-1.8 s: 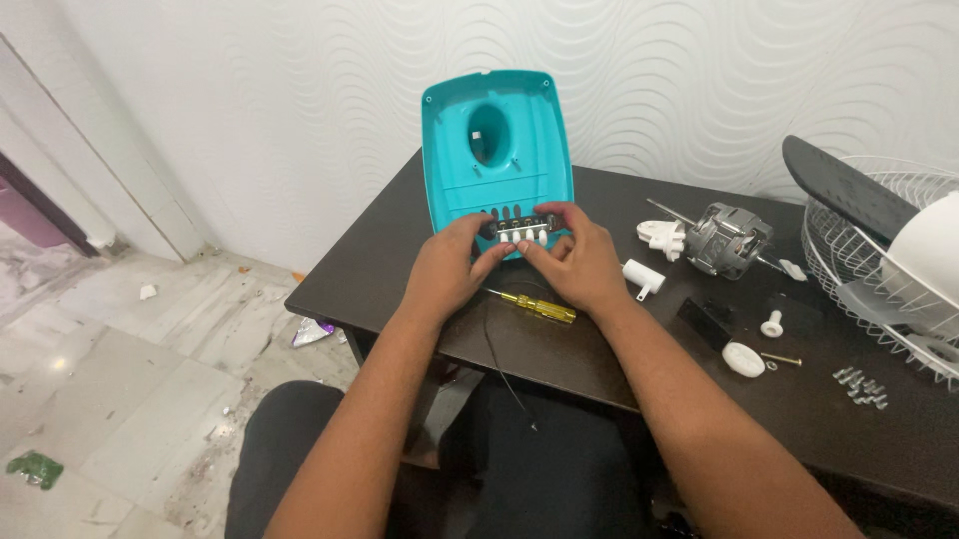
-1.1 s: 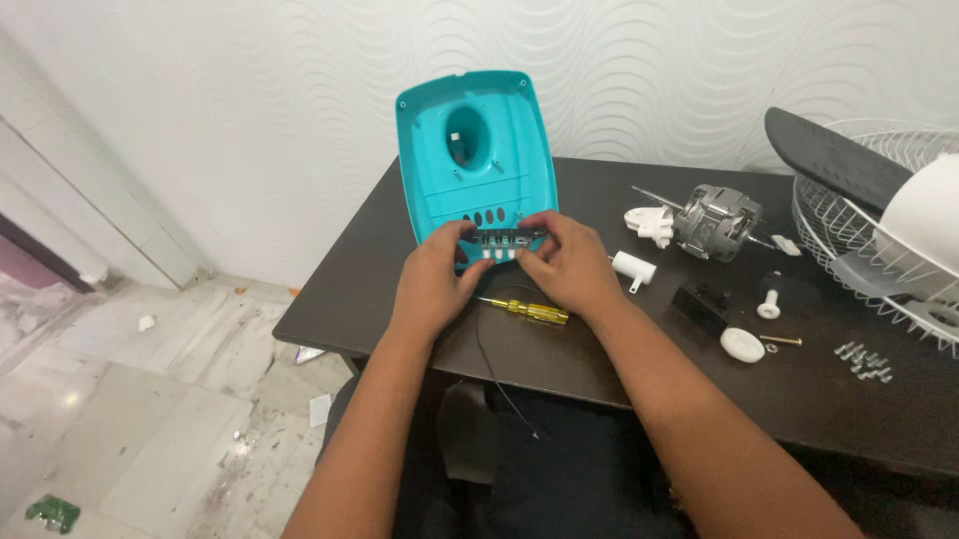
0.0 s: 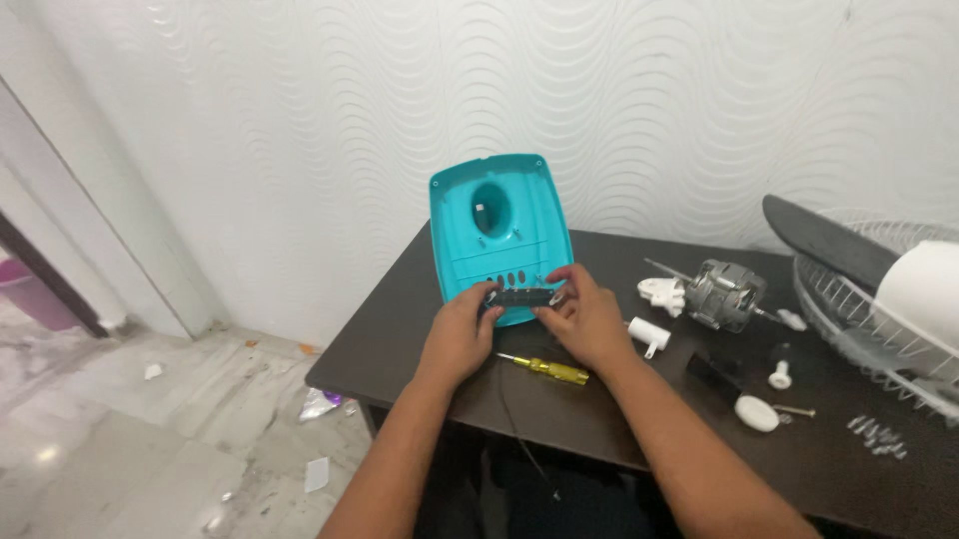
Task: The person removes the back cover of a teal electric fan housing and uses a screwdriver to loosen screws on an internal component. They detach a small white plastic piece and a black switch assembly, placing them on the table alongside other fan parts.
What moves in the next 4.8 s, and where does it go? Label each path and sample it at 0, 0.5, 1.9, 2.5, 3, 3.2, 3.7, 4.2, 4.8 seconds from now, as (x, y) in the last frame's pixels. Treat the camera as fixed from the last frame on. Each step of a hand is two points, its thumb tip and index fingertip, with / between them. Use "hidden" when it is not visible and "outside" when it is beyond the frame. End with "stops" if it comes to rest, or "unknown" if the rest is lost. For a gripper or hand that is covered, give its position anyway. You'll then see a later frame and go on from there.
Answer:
left hand: (495, 307)/(490, 284) (488, 305)/(488, 278) (487, 306)/(487, 286) (474, 305)/(488, 282) (473, 305)/(489, 282) (475, 307)/(490, 286) (477, 310)/(491, 290) (477, 311)/(489, 289) (486, 302)/(490, 290)
right hand: (534, 311)/(547, 284) (534, 305)/(539, 284) (565, 277)/(558, 279) (557, 279)/(551, 286) (555, 280)/(544, 282) (553, 284)/(534, 281) (551, 291)/(539, 291) (550, 289)/(537, 288) (544, 296)/(544, 309)

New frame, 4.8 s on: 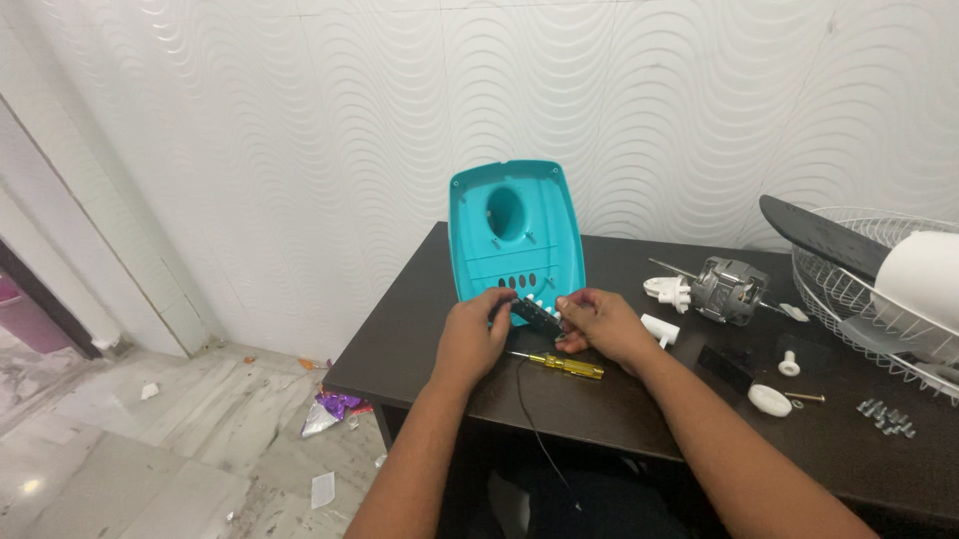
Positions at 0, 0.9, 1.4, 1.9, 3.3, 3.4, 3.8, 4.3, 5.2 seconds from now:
black switch assembly with white buttons: (538, 317) (535, 306) (534, 299) (532, 302) (525, 310) (525, 312) (525, 313) (532, 318) (533, 323)
left hand: (508, 305)/(512, 293) (525, 313)/(506, 312) (518, 310)/(501, 313) (518, 312)/(505, 306) (504, 312)/(504, 301) (503, 312)/(504, 300) (525, 328)/(512, 288) (527, 327)/(515, 292) (524, 340)/(524, 298)
right hand: (563, 300)/(561, 313) (566, 303)/(567, 302) (570, 291)/(566, 293) (556, 313)/(557, 296) (551, 300)/(539, 299) (549, 308)/(538, 303) (550, 314)/(546, 294) (540, 334)/(534, 305) (538, 345)/(541, 309)

